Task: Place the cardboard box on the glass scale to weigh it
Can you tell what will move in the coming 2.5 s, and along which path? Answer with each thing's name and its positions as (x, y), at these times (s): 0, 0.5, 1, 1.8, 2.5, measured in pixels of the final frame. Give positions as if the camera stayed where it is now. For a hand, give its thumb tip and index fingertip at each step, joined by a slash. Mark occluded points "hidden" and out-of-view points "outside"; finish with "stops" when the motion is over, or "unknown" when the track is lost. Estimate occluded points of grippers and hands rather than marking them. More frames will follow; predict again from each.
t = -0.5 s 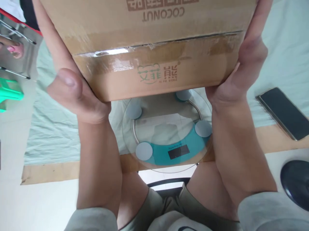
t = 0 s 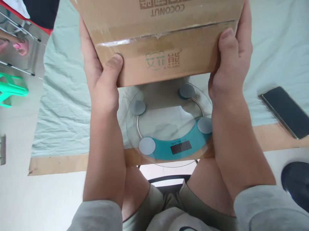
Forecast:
left hand: (125, 67)/(95, 14) (124, 69)/(114, 37) (107, 101)/(108, 109) (127, 123)/(116, 127) (128, 119)/(116, 122)

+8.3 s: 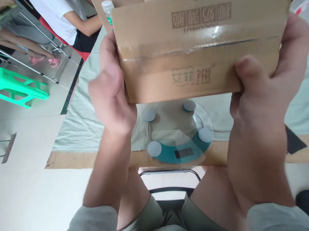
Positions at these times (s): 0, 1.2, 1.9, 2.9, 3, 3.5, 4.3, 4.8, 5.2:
brown and green cardboard box: (198, 50) (177, 57) (174, 56) stops

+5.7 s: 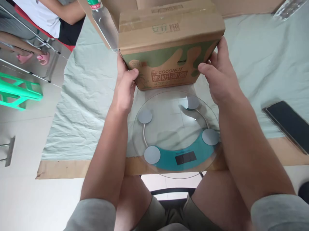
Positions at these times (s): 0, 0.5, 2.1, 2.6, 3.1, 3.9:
brown and green cardboard box: (170, 45) (184, 53) (198, 114) stops
left hand: (143, 71)/(136, 54) (152, 130)/(133, 54) (132, 140)/(130, 148) (130, 141)/(127, 147) (133, 140)/(131, 147) (134, 140)/(134, 144)

